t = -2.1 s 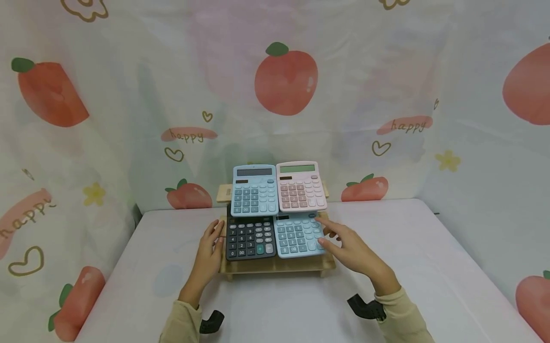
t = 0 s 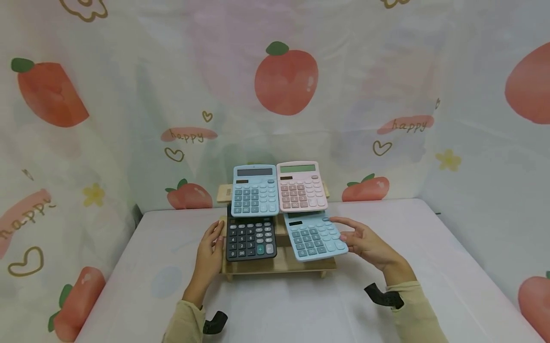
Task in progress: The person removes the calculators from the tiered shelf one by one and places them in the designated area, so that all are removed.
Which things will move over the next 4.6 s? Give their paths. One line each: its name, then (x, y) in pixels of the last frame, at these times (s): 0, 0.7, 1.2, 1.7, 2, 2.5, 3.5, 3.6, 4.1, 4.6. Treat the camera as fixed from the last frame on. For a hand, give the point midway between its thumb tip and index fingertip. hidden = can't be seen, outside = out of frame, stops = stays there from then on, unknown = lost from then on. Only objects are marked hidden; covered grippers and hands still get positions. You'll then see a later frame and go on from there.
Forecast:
light blue calculator: (314, 234) (330, 233) (345, 230) (358, 220) (358, 217) (361, 212) (355, 224) stops
right hand: (343, 227) (357, 222) (373, 218) (384, 214) (387, 214) (393, 212) (384, 223) (383, 223) (382, 226) (383, 228)

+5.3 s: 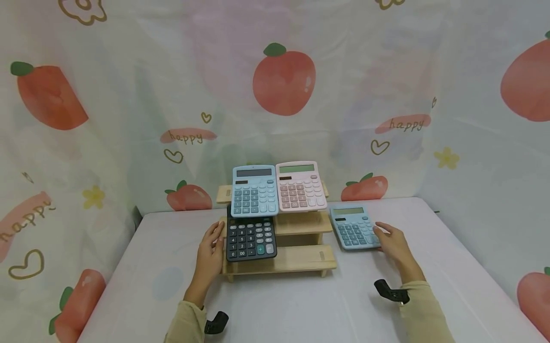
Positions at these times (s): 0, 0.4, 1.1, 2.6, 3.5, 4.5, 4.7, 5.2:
right hand: (385, 224) (388, 223) (390, 221) (358, 209) (327, 221) (288, 242) stops

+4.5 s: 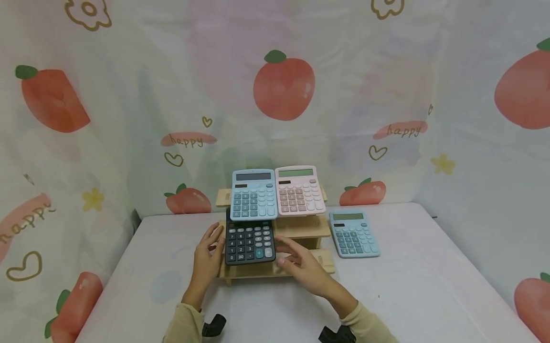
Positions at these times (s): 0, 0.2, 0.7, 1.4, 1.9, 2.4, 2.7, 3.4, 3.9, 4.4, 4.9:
black calculator: (250, 240) (250, 240) (252, 242) (257, 245) (256, 247) (257, 254) (255, 263) (274, 247) (294, 233) (315, 215) (328, 205)
right hand: (286, 246) (282, 248) (285, 249) (289, 247) (289, 246) (289, 249) (288, 256) (309, 240) (331, 224) (352, 213) (363, 206)

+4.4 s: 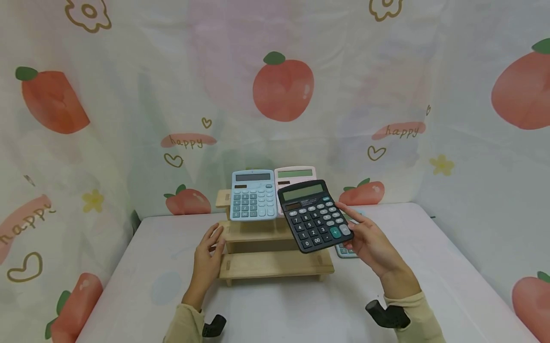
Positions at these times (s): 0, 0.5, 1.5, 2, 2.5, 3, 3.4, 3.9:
black calculator: (315, 215) (327, 205) (347, 204) (363, 202) (379, 208) (387, 213) (394, 216) (395, 219)
right hand: (351, 213) (362, 206) (381, 205) (395, 205) (411, 211) (418, 215) (425, 219) (426, 222)

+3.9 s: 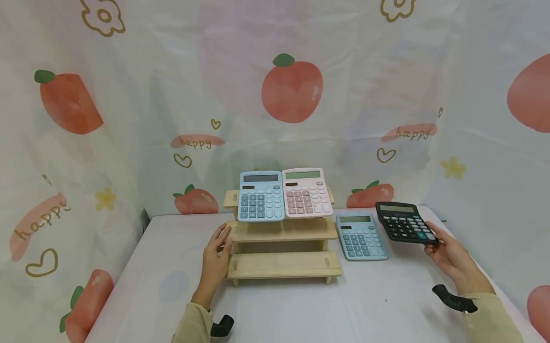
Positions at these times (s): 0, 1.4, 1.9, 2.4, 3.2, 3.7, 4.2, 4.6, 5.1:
black calculator: (405, 223) (402, 229) (403, 230) (403, 230) (406, 234) stops

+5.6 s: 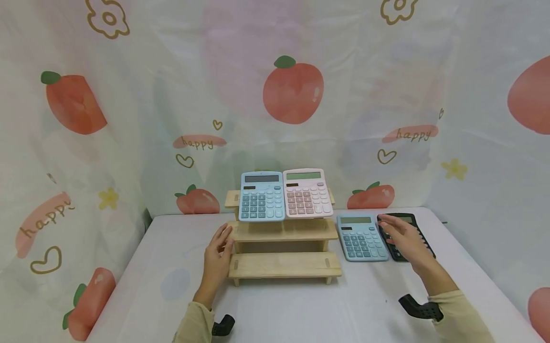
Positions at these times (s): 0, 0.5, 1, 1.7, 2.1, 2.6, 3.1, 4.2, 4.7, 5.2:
pink calculator: (308, 193) (308, 193) (308, 193) (308, 193) (308, 194) (308, 191) (310, 190) (324, 196) (334, 208) (345, 217)
right hand: (389, 219) (368, 216) (351, 211) (337, 205) (336, 203) (337, 202) (341, 201) (358, 207) (370, 217) (381, 228)

